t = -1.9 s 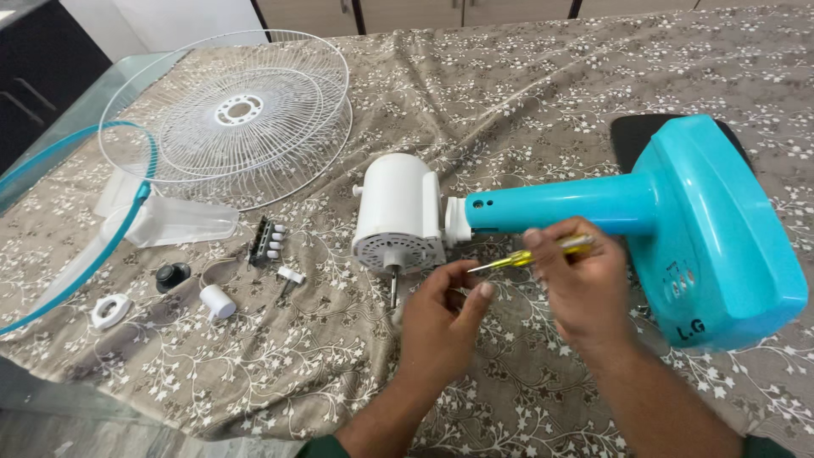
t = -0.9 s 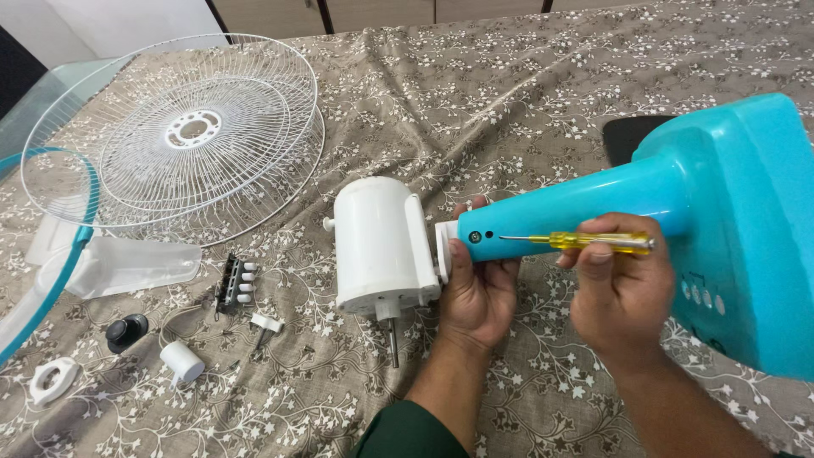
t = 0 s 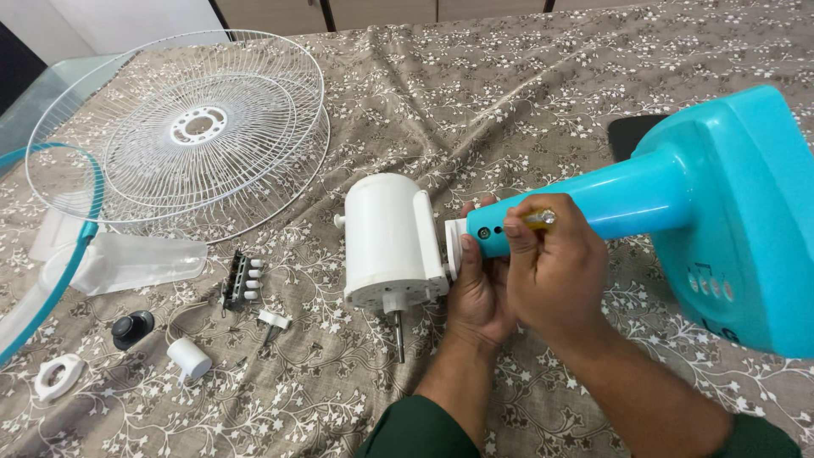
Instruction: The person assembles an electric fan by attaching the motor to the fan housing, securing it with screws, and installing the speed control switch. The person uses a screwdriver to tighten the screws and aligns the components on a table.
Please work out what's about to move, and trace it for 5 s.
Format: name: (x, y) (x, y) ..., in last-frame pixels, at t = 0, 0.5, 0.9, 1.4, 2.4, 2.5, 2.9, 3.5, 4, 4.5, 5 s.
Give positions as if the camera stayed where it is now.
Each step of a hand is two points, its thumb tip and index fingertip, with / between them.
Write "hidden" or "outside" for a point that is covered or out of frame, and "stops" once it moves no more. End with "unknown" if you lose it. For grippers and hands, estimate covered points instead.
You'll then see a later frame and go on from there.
yellow screwdriver: (530, 221) (541, 260) (596, 256) (542, 279) (494, 347) (495, 345) (496, 348) (539, 331) stops
white-headed wing screw: (272, 322) (272, 322) (272, 322) (272, 322) (274, 328) (275, 327) (253, 316) (550, 248) (498, 214) (487, 220) (491, 223)
left hand: (465, 241)/(471, 205) (473, 244)/(481, 205) (468, 239)/(472, 208) (470, 245)/(498, 237) (288, 337)/(265, 318) (282, 334)/(270, 318) (262, 311)/(257, 298) (525, 292)/(529, 293) (509, 287)/(514, 251) (505, 285)/(508, 260) (507, 287)/(507, 243)
right hand: (506, 212)/(522, 210) (518, 255)/(532, 237) (597, 261)/(597, 243) (518, 282)/(536, 280) (496, 356)/(502, 314) (499, 357)/(508, 315) (501, 361)/(501, 308) (548, 257)/(565, 238) (507, 224)/(510, 205) (501, 238)/(503, 224) (481, 240)/(507, 218)

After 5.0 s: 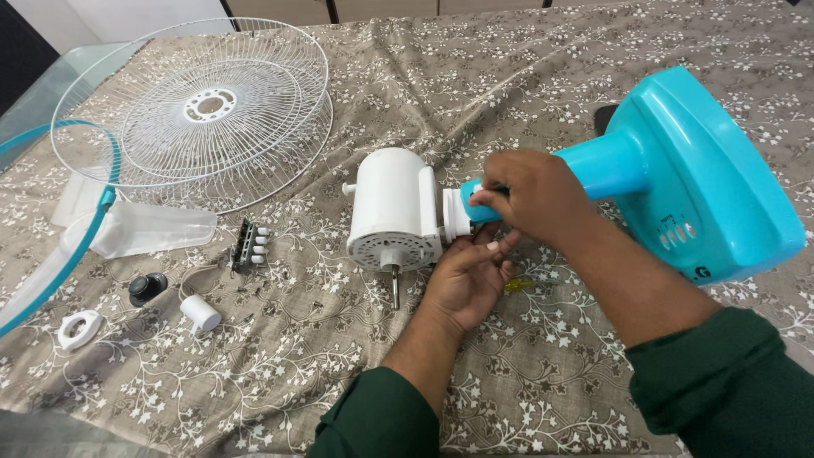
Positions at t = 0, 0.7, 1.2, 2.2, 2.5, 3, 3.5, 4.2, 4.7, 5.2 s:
right hand: (470, 205)/(493, 185) (488, 223)/(518, 209) (475, 201)/(477, 178) (488, 207)/(476, 174) (473, 186)/(498, 181) (482, 210)/(488, 189) (480, 221)/(478, 188) (472, 204)/(492, 191) (474, 206)/(483, 188) (482, 220)/(478, 194)

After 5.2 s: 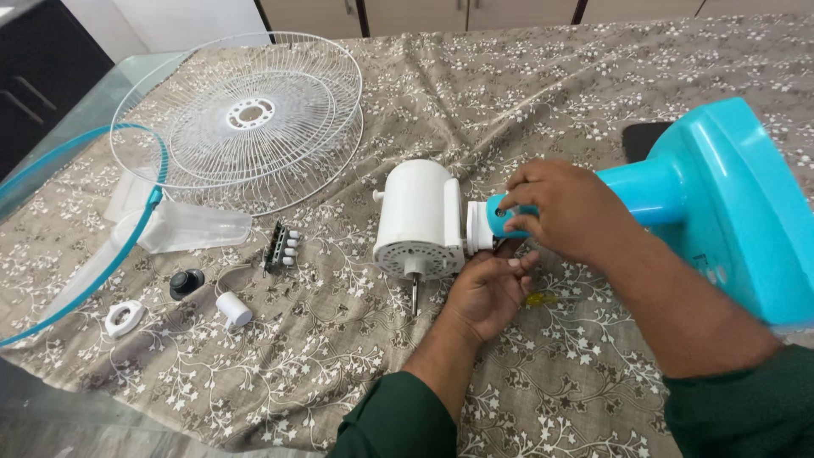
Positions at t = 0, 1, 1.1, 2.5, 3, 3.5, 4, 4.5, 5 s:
white-headed wing screw: (509, 215) (517, 202) (514, 203) (521, 202) (521, 207) (521, 208) (520, 206) (518, 202) (525, 203)
left hand: (513, 263)/(517, 233) (511, 264)/(518, 238) (510, 264)/(516, 234) (522, 201)/(526, 195) (519, 216)/(531, 209) (506, 222)/(525, 198) (512, 224)/(526, 197) (528, 227)/(508, 210) (521, 245)/(511, 230)
right hand: (506, 231)/(504, 206) (491, 218)/(513, 193) (505, 230)/(506, 184) (554, 236)/(550, 176) (550, 227)/(550, 177) stops

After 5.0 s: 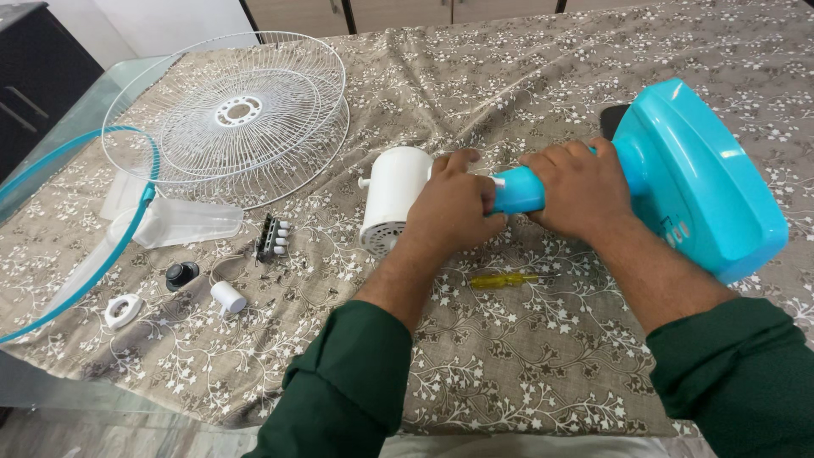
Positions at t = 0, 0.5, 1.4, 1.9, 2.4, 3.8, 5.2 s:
left hand: (495, 222)/(485, 209) (492, 221)/(485, 203) (492, 225)/(488, 203) (491, 221)/(481, 184) (482, 215)/(466, 175) (459, 218)/(440, 179) (458, 217)/(438, 180)
right hand: (523, 200)/(525, 160) (522, 203)/(525, 160) (525, 204)/(525, 161) (523, 206)/(525, 163) (527, 221)/(524, 167) (502, 222)/(500, 162) (497, 222)/(509, 170)

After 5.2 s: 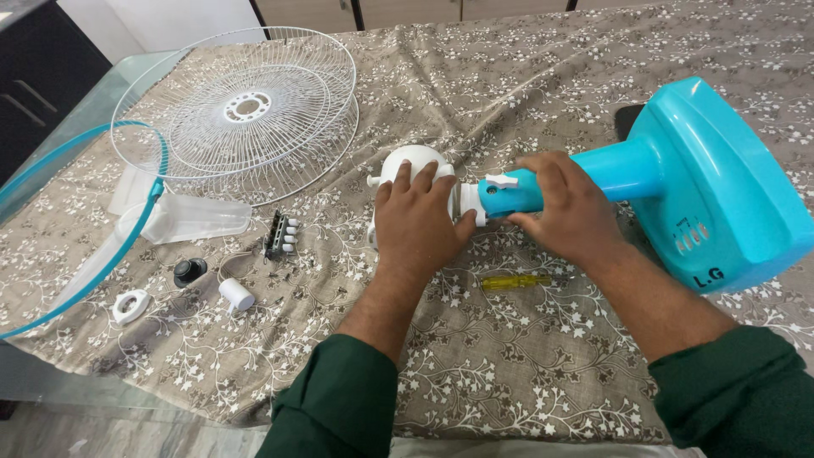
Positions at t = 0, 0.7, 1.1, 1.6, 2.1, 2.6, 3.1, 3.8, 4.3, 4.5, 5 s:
yellow screwdriver: (521, 280) (509, 280) (515, 271) (514, 271) (513, 270) (575, 221) (533, 227) (539, 239) (472, 264) (432, 291) (356, 301)
white-headed wing screw: (501, 181) (502, 179) (510, 179) (501, 193) (500, 197) (506, 185) stops
left hand: (469, 216)/(449, 179) (514, 197)/(491, 182) (501, 186)/(506, 175) (496, 214)/(500, 204) (503, 213)/(505, 205) (504, 190)/(515, 181) (520, 182)/(511, 176) (488, 210)/(527, 197) (477, 237)/(465, 229) (413, 257)/(411, 255) (362, 276)/(340, 278)
right hand: (509, 222)/(523, 169) (509, 298)/(515, 266) (512, 284)/(525, 268) (511, 287)/(524, 267) (509, 287)/(523, 268) (565, 217)/(554, 225) (553, 214)/(530, 207) (573, 205)/(532, 217) (455, 265)/(455, 266) (420, 306)/(432, 270) (456, 270)/(474, 245)

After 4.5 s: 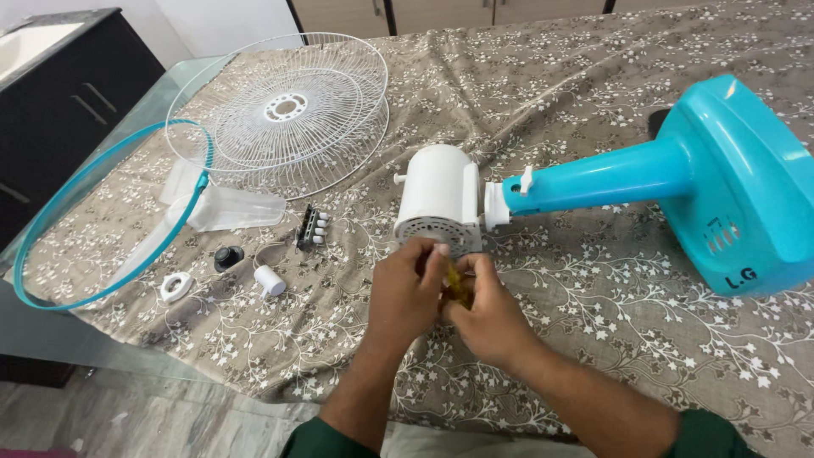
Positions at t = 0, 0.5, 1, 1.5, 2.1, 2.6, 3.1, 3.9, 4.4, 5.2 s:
turquoise fan stand with white motor: (626, 174) (626, 174) (631, 174) (630, 176) (631, 129) (615, 131) (601, 139) (586, 137) (570, 144) (567, 145)
yellow screwdriver: (455, 286) (382, 295) (396, 288) stops
left hand: (438, 253)/(436, 253) (388, 271)/(368, 273) (438, 246)/(450, 271) (426, 229)/(444, 253) (446, 107)/(456, 134) (485, 87)/(487, 114) (465, 106)/(459, 118) (504, 240)/(496, 212) (512, 237)/(498, 225) (534, 251)/(525, 252)
right hand: (443, 301)/(456, 268) (480, 267)/(498, 245) (558, 220)/(593, 200) (738, 201)/(796, 159) (625, 214)/(664, 177) (532, 269)/(539, 202) (510, 319)/(496, 262) (600, 218)/(584, 224) (558, 248)/(559, 238) (558, 238)/(560, 222)

